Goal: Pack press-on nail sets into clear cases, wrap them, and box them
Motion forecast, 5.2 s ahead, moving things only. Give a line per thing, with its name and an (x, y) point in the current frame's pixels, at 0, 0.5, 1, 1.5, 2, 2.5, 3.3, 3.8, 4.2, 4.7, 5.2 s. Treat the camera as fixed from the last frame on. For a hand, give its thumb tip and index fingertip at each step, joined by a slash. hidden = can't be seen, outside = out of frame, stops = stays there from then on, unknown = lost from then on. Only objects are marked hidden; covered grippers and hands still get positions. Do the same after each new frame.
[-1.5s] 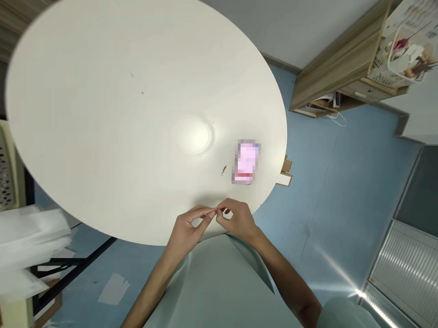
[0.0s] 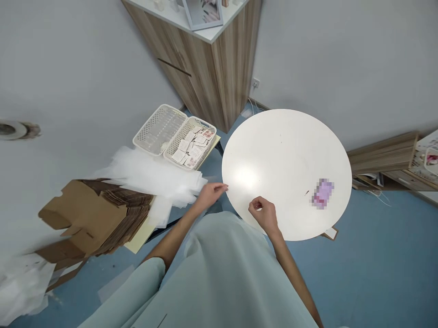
white card of press-on nails: hidden hidden hidden (196, 150) (243, 186) (267, 199) (253, 197) (245, 199) (246, 199) (252, 200) (250, 199)
left hand: (227, 187)/(229, 188) (191, 155)/(189, 150) (191, 154)/(192, 151) (189, 148)/(191, 149) (242, 179)/(242, 178) (267, 196)/(275, 188) (250, 190)/(248, 187) (244, 193)/(243, 189) (240, 191)/(241, 190) (248, 190)/(245, 200) (252, 189)/(253, 188)
right hand: (251, 205)/(251, 208) (228, 191)/(227, 194) (208, 192)/(208, 195) (208, 191)/(208, 193) (248, 194)/(248, 198) (270, 208)/(265, 211) (257, 207)/(256, 210) (257, 202)/(256, 200) (258, 199)/(257, 202) (262, 205)/(258, 206) (253, 210)/(254, 209)

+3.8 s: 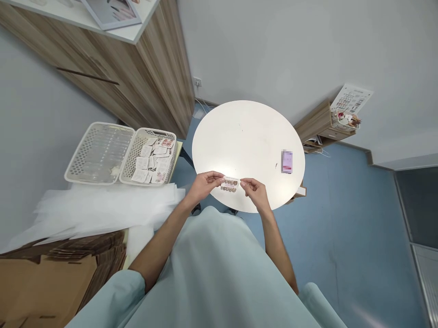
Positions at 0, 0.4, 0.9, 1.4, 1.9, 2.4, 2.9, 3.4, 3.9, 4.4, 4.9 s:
white card of press-on nails: (229, 185) (230, 185) (235, 183) (233, 183) (230, 183) (227, 185) (233, 182) (233, 181) (223, 185) (210, 182) (212, 182)
left hand: (227, 179)/(225, 178) (223, 179)/(223, 180) (230, 176)/(230, 187) (233, 172)/(233, 173) (229, 171)/(235, 171) (231, 175)/(228, 170) (229, 174)/(225, 170) (233, 177)/(229, 172) (223, 181)/(219, 177) (201, 182)/(199, 178) (176, 185)/(176, 182)
right hand: (240, 182)/(239, 183) (241, 180)/(240, 184) (246, 182)/(243, 186) (240, 190)/(240, 191) (236, 191)/(236, 191) (230, 190)/(231, 194) (241, 188)/(240, 191) (242, 187)/(240, 191) (223, 192)/(226, 172) (210, 187)/(207, 170) (207, 185)/(206, 168)

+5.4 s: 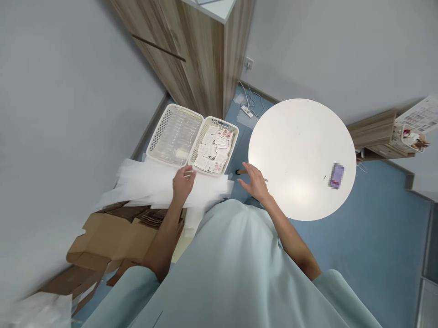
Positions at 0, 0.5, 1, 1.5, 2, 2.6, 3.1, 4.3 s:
clear hinged plastic case: hidden hidden hidden (183, 155) (228, 152) (318, 196) (324, 202) (295, 192)
left hand: (195, 171)/(193, 167) (183, 149)/(188, 143) (182, 150)/(186, 148) (183, 154)/(183, 154) (229, 149)/(227, 146) (329, 192)/(319, 185) (330, 202)/(315, 195) (298, 199)/(296, 182)
right hand: (239, 178)/(241, 161) (230, 177)/(231, 160) (235, 176)/(237, 159) (244, 181)/(246, 165) (272, 184)/(275, 169) (323, 200)/(319, 192) (330, 206)/(323, 198) (293, 205)/(293, 186)

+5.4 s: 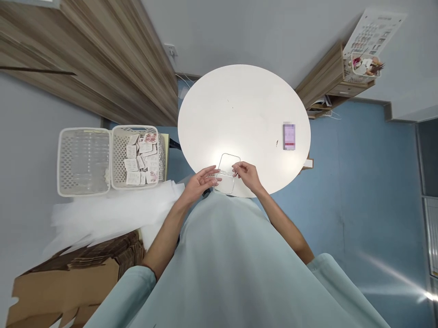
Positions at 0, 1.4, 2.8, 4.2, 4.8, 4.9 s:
white card of press-on nails: hidden (221, 172) (243, 184) (237, 180) (234, 177) (234, 178)
clear hinged plastic case: (227, 173) (192, 183) (243, 179) (237, 180) (234, 177) (234, 178)
left hand: (218, 180)/(218, 167) (185, 190)/(185, 174) (240, 186)/(238, 168) (230, 176)/(231, 170) (227, 177)/(226, 166) (227, 178)/(226, 166)
right hand: (233, 165)/(233, 169) (224, 171)/(226, 168) (247, 182)/(245, 179) (243, 189)/(241, 184) (242, 183)/(243, 183) (240, 184)/(241, 188)

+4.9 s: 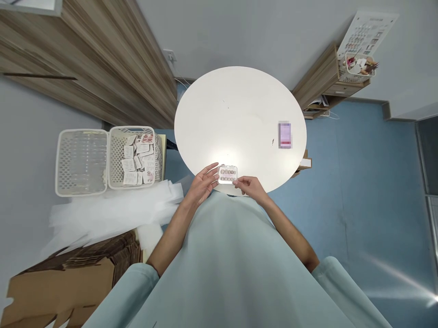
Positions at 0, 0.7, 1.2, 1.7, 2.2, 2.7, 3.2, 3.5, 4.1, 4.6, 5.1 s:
white card of press-on nails: (228, 175) (213, 172) (201, 169) stops
clear hinged plastic case: (228, 175) (213, 171) (201, 169) stops
white foam wrapping sheet: hidden hidden hidden hidden hidden hidden (108, 215) (97, 219) (82, 195) (184, 153) (229, 149)
left hand: (221, 175)/(220, 164) (207, 176)/(205, 172) (195, 174)/(194, 170) (190, 177)/(190, 173) (132, 207)/(126, 203) (126, 209)/(123, 205) (112, 212)/(100, 211) (84, 219)/(91, 216) (123, 202)/(130, 197) (218, 180)/(220, 180) (228, 166)/(224, 162)
right hand: (233, 181)/(235, 185) (217, 178)/(220, 183) (206, 173)/(206, 178) (203, 174)/(207, 180) (157, 188)/(162, 189) (141, 197)/(145, 198) (139, 202)/(143, 203) (138, 205)/(142, 205) (123, 159)/(133, 170) (218, 160)/(219, 163) (242, 165)/(240, 166)

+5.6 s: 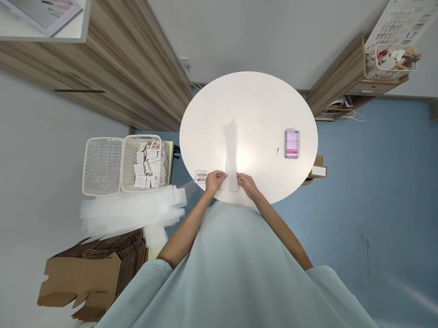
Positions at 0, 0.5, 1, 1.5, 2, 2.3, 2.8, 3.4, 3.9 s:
white card of press-on nails: (201, 177) (201, 177) (201, 177) (201, 177) (204, 175) (203, 177) (229, 176) (230, 177) hidden
clear hinged plastic case: (201, 177) (201, 177) (201, 177) (201, 177) (204, 175) (203, 177) (229, 176) (230, 177) hidden
white foam wrapping sheet: (231, 157) (230, 159) (227, 162) (220, 161) (228, 161) (228, 160) (234, 162) (236, 163) (223, 158)
left hand: (228, 175)/(225, 175) (225, 176)/(222, 176) (211, 176)/(210, 177) (206, 182)/(206, 178) (207, 181)/(206, 171) (204, 184)/(205, 174) (228, 184)/(230, 172) (228, 185)/(230, 173) (221, 178)/(221, 180)
right hand: (238, 177)/(236, 178) (229, 177)/(231, 175) (241, 179)/(241, 179) (237, 174)/(239, 175) (244, 175)/(249, 177) (247, 171)/(252, 173) (251, 178)/(254, 177) (246, 179)/(247, 181) (223, 184)/(223, 188)

